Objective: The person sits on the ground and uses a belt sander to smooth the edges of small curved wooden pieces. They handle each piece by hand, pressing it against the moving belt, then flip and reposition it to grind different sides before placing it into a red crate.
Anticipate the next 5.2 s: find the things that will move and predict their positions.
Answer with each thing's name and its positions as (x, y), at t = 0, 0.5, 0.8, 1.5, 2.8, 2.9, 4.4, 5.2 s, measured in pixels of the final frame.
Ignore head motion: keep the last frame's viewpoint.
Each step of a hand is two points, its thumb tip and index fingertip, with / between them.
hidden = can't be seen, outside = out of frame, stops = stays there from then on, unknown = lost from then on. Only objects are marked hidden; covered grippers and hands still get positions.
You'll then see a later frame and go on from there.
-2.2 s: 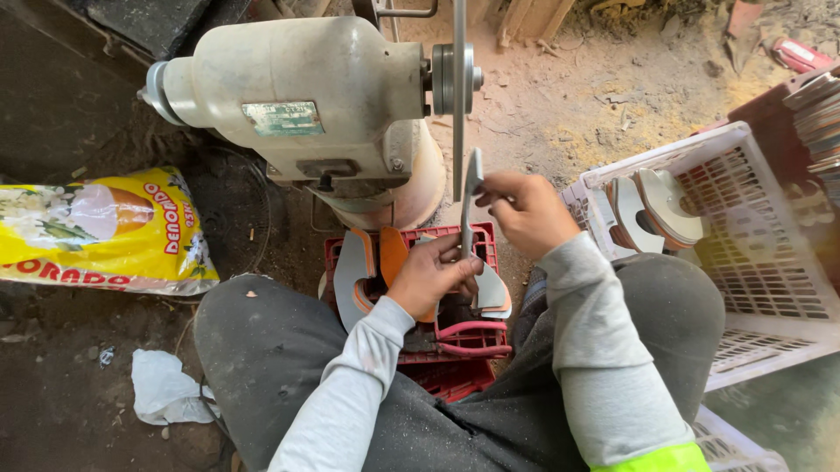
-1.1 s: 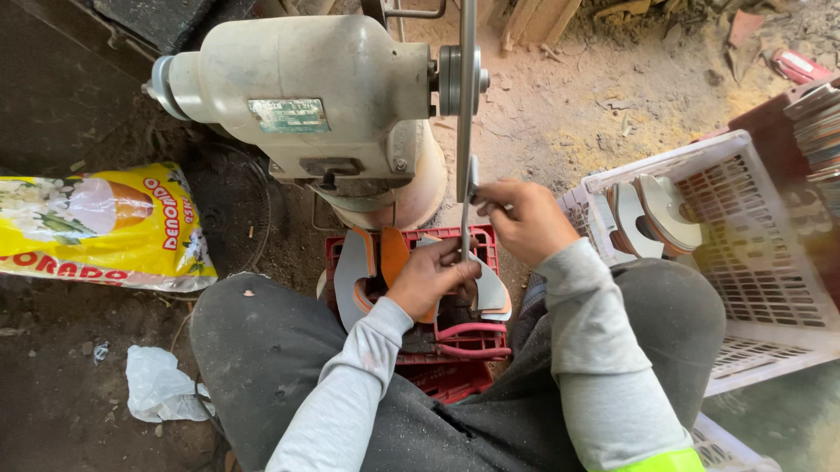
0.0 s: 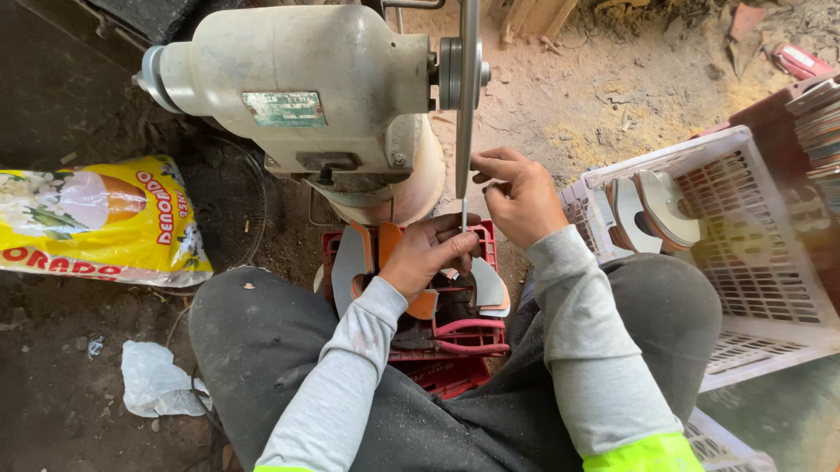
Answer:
gray curved wooden piece: (465, 207) (460, 232) (464, 254) (480, 191) (466, 194) (464, 195) (483, 240) (504, 243)
left hand: (470, 238)/(480, 225) (448, 282)/(433, 245) (455, 287)/(453, 242) (487, 251)/(489, 224) (474, 235)/(477, 209) (473, 234)/(477, 216) (458, 301)/(452, 263) (497, 312)/(485, 270)
right hand: (496, 188)/(470, 159) (532, 208)/(501, 202) (500, 249)/(489, 234) (494, 187)/(484, 169) (492, 179)/(470, 144) (489, 185)/(468, 145) (509, 255)/(491, 227) (513, 228)/(510, 214)

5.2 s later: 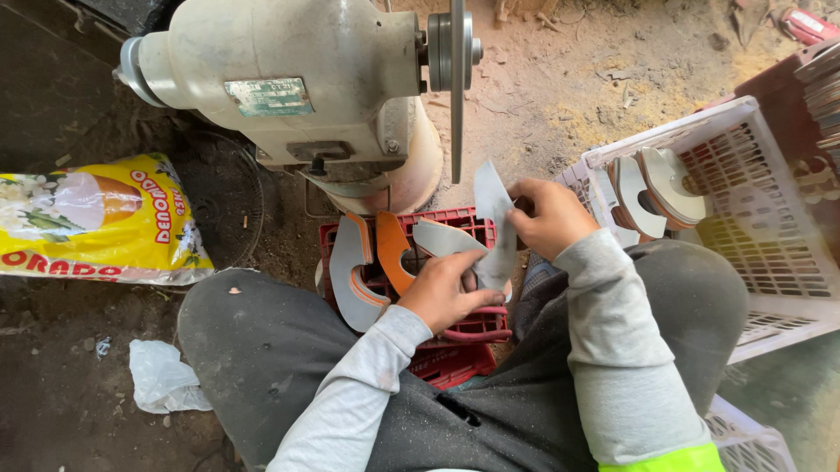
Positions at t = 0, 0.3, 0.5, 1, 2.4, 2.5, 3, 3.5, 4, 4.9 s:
gray curved wooden piece: (501, 228) (461, 244) (458, 248) (486, 258) stops
orange curved wooden piece: (391, 256) (391, 256) (391, 256) (352, 269) (489, 127) (487, 128) (507, 190) (477, 134) (493, 189) (477, 170)
left hand: (496, 299)/(482, 257) (435, 256)/(421, 232) (419, 251)/(405, 228) (394, 240)/(380, 219) (475, 207)/(484, 204) (473, 206)/(481, 193) (463, 246)/(448, 208) (471, 215)/(473, 193) (467, 247)/(454, 206) (470, 236)/(474, 239)
right hand: (508, 211)/(505, 197) (488, 238)/(466, 224) (473, 233)/(464, 218) (407, 300)/(407, 272) (481, 145)/(463, 110) (482, 145)/(463, 110) (513, 182)/(494, 175) (485, 151)/(462, 122) (506, 182)/(483, 173) (481, 176)/(457, 146)

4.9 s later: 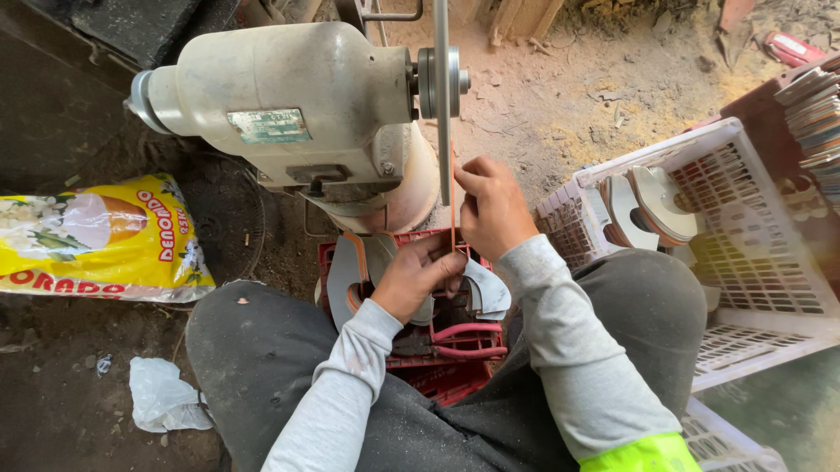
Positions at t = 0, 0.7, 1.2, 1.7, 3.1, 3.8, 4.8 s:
orange curved wooden piece: (453, 203) (452, 179) (452, 209) (472, 227) (455, 199) (485, 263) (452, 192)
left hand: (461, 256)/(466, 259) (460, 231)/(468, 230) (459, 263)/(466, 262) (466, 286)/(461, 255) (462, 253)/(469, 252) (476, 318)/(454, 263) (471, 250)/(474, 225)
right hand: (472, 199)/(448, 170) (473, 179)/(453, 147) (472, 212)/(450, 175) (499, 222)/(479, 212) (472, 210)/(450, 170) (515, 263)/(501, 239) (482, 205)/(454, 168)

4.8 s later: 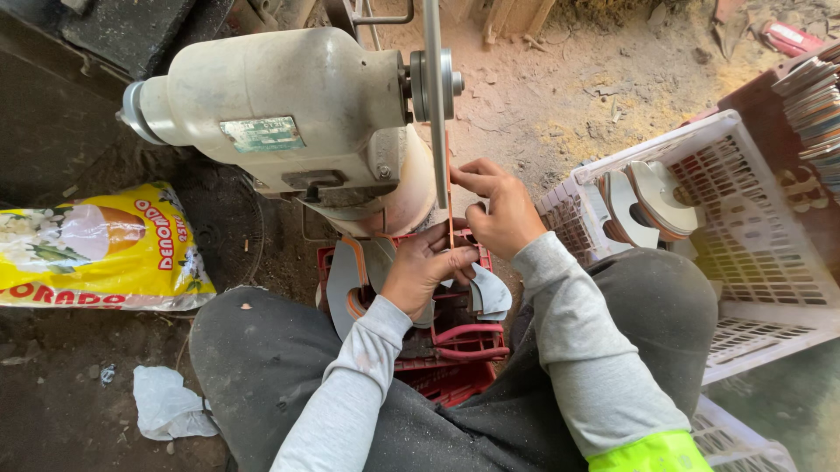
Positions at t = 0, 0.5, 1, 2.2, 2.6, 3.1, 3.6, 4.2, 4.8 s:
orange curved wooden piece: (449, 197) (459, 219) (451, 217) (452, 236) (449, 213) (454, 241) (461, 235) (456, 267) (445, 261)
left hand: (470, 255)/(472, 228) (486, 287)/(468, 241) (479, 285)/(473, 249) (475, 299)/(446, 250) (474, 252)/(469, 230) (474, 303)/(434, 258) (490, 299)/(449, 249) (460, 314)/(452, 245) (437, 279)/(424, 266)
right hand: (479, 209)/(451, 172) (485, 211)/(464, 199) (478, 221)/(451, 195) (498, 233)/(473, 230) (471, 192)/(446, 171) (503, 247)/(485, 243) (498, 226)/(482, 223) (484, 264)/(490, 264) (458, 265)/(460, 255)

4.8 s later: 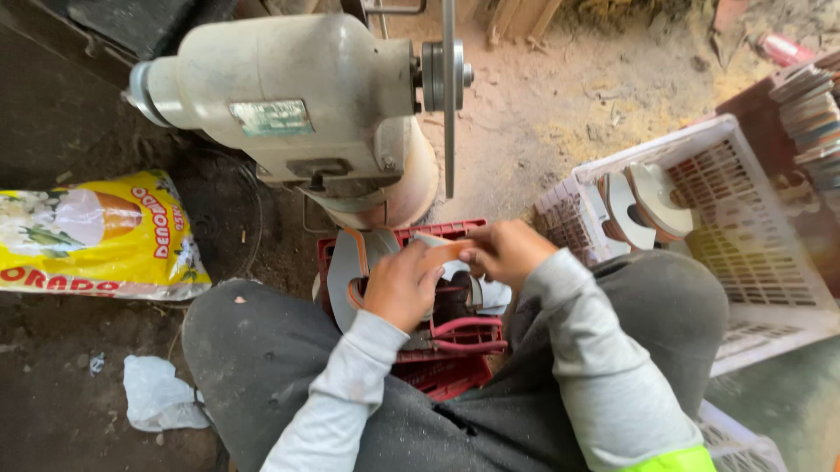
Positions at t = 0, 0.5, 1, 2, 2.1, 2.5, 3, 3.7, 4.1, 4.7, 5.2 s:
orange curved wooden piece: (449, 250) (505, 201) (464, 186) (475, 241) (473, 247) (458, 263) (494, 248) (492, 240) (460, 193) (468, 236) (504, 210)
left hand: (440, 269)/(428, 255) (511, 281)/(484, 242) (473, 227)/(477, 221) (457, 289)/(449, 263) (449, 285)/(436, 264) (461, 284)/(444, 257) (449, 246)/(470, 275) (515, 317)/(489, 235) (472, 243)/(482, 227) (467, 284)/(475, 244) (489, 283)/(474, 227)
right hand: (462, 255)/(463, 246) (499, 219)/(516, 207) (487, 185)/(470, 157) (516, 238)/(501, 204) (504, 251)/(488, 204) (477, 276)/(465, 229) (499, 251)/(488, 237) (510, 194)/(508, 199) (482, 188)/(469, 162) (491, 209)/(472, 187) (500, 195)/(507, 187)

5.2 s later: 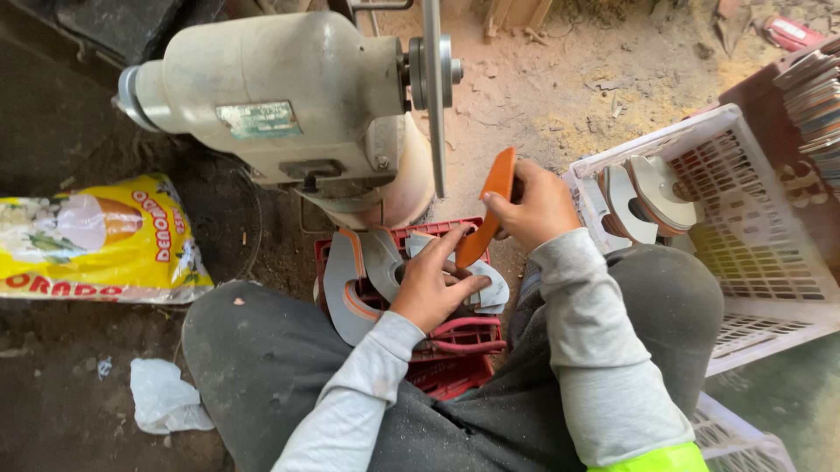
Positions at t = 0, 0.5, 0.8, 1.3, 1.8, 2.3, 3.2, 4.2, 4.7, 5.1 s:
orange curved wooden piece: (495, 210) (446, 181) (452, 218) (447, 180) (447, 209) (458, 183) (471, 224) (462, 234) (447, 179) (453, 228)
left hand: (482, 285)/(465, 228) (459, 237)/(458, 211) (463, 285)/(455, 247) (456, 235)/(460, 211) (458, 266)/(461, 245) (465, 247)/(463, 218) (450, 284)/(440, 247) (451, 298)/(440, 264) (461, 232)/(468, 222) (460, 291)/(461, 263)
right hand: (490, 195)/(499, 187) (474, 180)/(447, 147) (483, 217)/(453, 197) (468, 176)/(447, 143) (468, 210)/(442, 176) (480, 186)/(457, 162) (500, 224)/(476, 209) (484, 246)/(453, 232) (467, 186)/(441, 144) (479, 236)/(449, 208)

